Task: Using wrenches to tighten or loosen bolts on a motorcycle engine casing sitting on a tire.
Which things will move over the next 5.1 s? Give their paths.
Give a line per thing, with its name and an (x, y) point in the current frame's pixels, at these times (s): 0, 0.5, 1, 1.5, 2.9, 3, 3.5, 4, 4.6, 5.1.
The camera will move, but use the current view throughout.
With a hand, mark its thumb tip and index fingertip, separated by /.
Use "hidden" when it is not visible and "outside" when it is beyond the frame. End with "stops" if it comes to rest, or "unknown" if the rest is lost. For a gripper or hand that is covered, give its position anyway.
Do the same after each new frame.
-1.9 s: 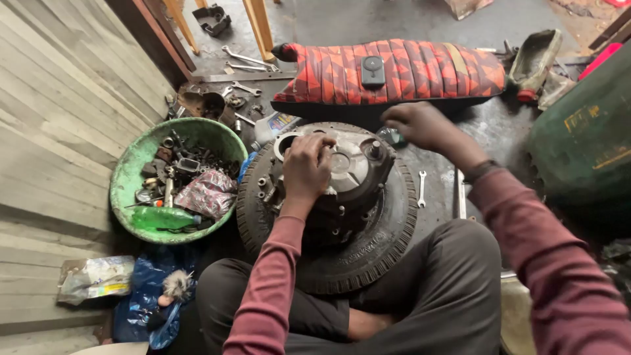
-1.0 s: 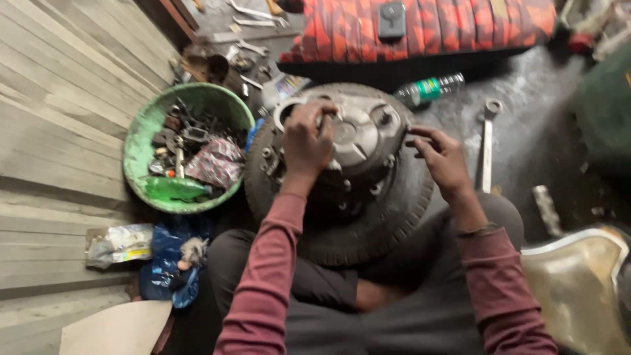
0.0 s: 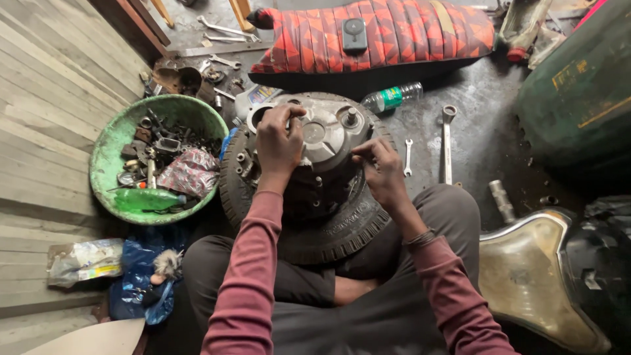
rusty brown engine cover: (177, 80) (177, 80) (177, 80) (177, 80) (177, 80) (177, 80) (177, 80) (177, 80) (178, 84) (205, 75)
left hand: (296, 118)/(301, 113) (295, 117)/(301, 113) (300, 113)/(302, 108) (295, 119)/(293, 112) (229, 168)/(217, 179) (232, 168)/(215, 177) (237, 164)/(223, 171) (237, 168)/(228, 175) (242, 172)/(234, 178) (241, 172)/(234, 177)
right hand: (357, 157)/(356, 152) (362, 162)/(360, 144) (435, 154)/(435, 151) (463, 143)/(461, 141) (405, 72)/(408, 72) (348, 37)/(350, 41) (243, 80)/(240, 85) (239, 101)/(241, 99) (207, 86)/(214, 73) (232, 96)/(248, 86)

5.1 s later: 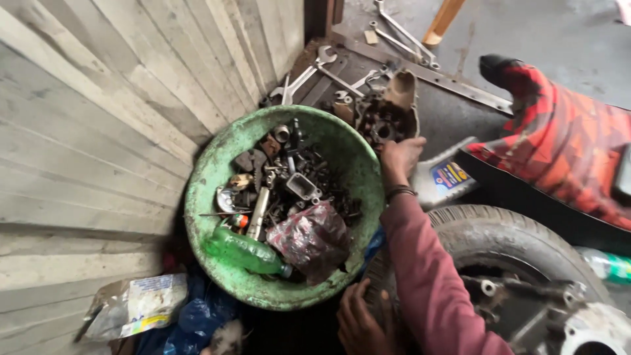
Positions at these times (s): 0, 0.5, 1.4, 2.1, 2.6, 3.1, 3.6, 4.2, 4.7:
double-ended ring spanner: (341, 82) (341, 82) hidden (358, 66) (381, 51) (380, 71) (484, 325) outside outside
rusty brown engine cover: (388, 112) (388, 112) (386, 134) stops
left hand: (383, 290)/(365, 281) (382, 290)/(362, 281) (389, 292)/(366, 283) (401, 299)/(381, 294) (397, 292)/(374, 285) (394, 287)/(373, 277) (380, 272)/(350, 259) outside outside
right hand: (390, 141)/(415, 140) (395, 144)/(425, 131) (332, 108)/(329, 93) (342, 100)/(341, 81) (369, 97)/(366, 74) (381, 114)/(377, 103) unknown

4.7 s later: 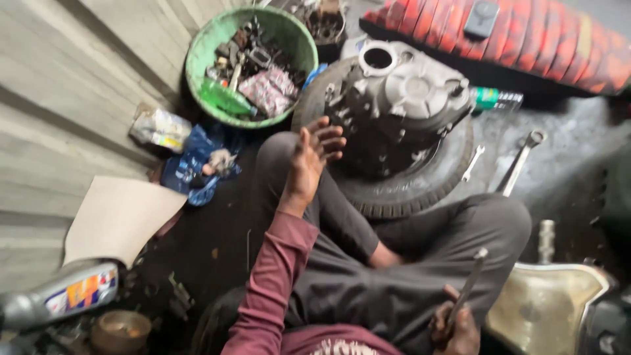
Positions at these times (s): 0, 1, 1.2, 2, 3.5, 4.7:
double-ended ring spanner: (465, 291) (465, 192) (479, 192) (522, 151) (481, 178) (487, 178)
left hand: (297, 132)/(325, 120) (328, 155)/(330, 145) (355, 151)/(352, 139) (467, 115)/(474, 86) (463, 107)/(465, 82) (464, 104)/(465, 82)
right hand: (469, 310)/(450, 289) (475, 197)/(466, 178) (483, 168)/(467, 166) (481, 138)/(480, 151) (442, 151)/(446, 164) (467, 133)/(464, 151)

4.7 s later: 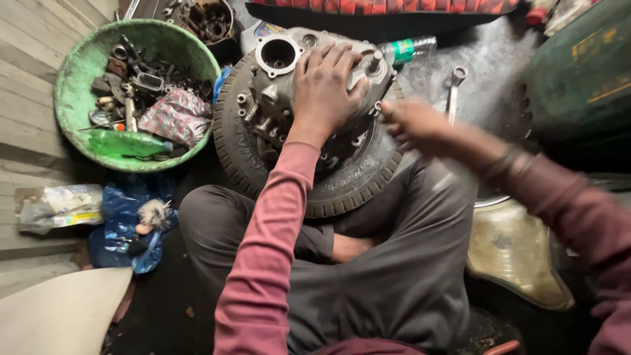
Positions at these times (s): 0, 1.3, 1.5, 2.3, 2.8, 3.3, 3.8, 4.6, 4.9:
double-ended ring spanner: (414, 144) (432, 73) (422, 88) (430, 125) (433, 74) (409, 158) (441, 58) (425, 79) (442, 46)
right hand: (380, 105)/(384, 124) (389, 104)/(384, 102) (388, 103)/(393, 109) (389, 101)/(388, 119) (383, 104)/(387, 103) (382, 104)/(381, 118) (400, 69)/(400, 66) (403, 61)/(404, 77) (402, 69)/(405, 66)

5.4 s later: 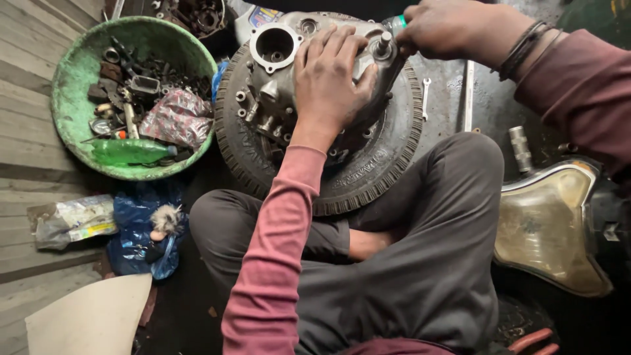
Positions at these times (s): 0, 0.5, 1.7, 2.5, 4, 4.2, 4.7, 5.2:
double-ended ring spanner: (439, 22) (460, 24) (461, 26) (441, 26) (450, 98) (469, 33) (437, 21) (456, 46)
right hand: (420, 49)/(404, 50) (418, 35)/(427, 37) (423, 41)/(427, 49) (408, 53)/(408, 50) (412, 50)/(415, 73) (427, 55)/(422, 54) (417, 48)/(408, 47) (418, 58)/(410, 60)

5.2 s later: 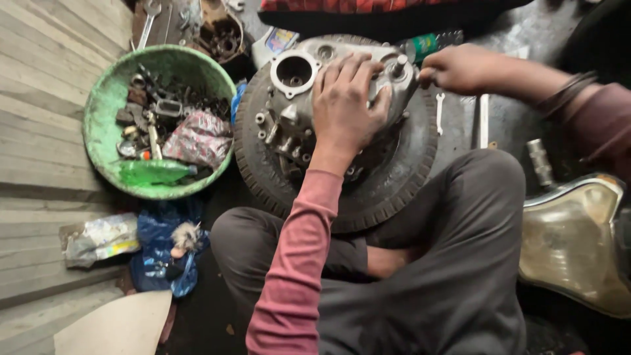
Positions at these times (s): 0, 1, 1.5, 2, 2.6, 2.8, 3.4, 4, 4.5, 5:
double-ended ring spanner: (468, 65) (449, 115) (442, 125) (432, 149) (406, 200) (433, 166) (440, 153) (303, 153) (353, 187) (417, 157)
left hand: (386, 89)/(378, 67) (383, 88)/(376, 66) (393, 90)/(384, 76) (394, 89)/(381, 75) (373, 81)/(368, 75) (370, 82)/(367, 75) (368, 85)/(367, 76) (381, 78)/(386, 59) (374, 78)/(380, 57) (376, 75)/(381, 59)
right hand: (431, 78)/(423, 79) (417, 74)/(428, 93) (396, 139)/(398, 130) (384, 155)/(398, 149) (381, 159)/(378, 173) (386, 148)/(395, 152) (389, 150)/(392, 141) (354, 149)/(332, 144) (372, 152)/(355, 159) (372, 146)/(378, 145)

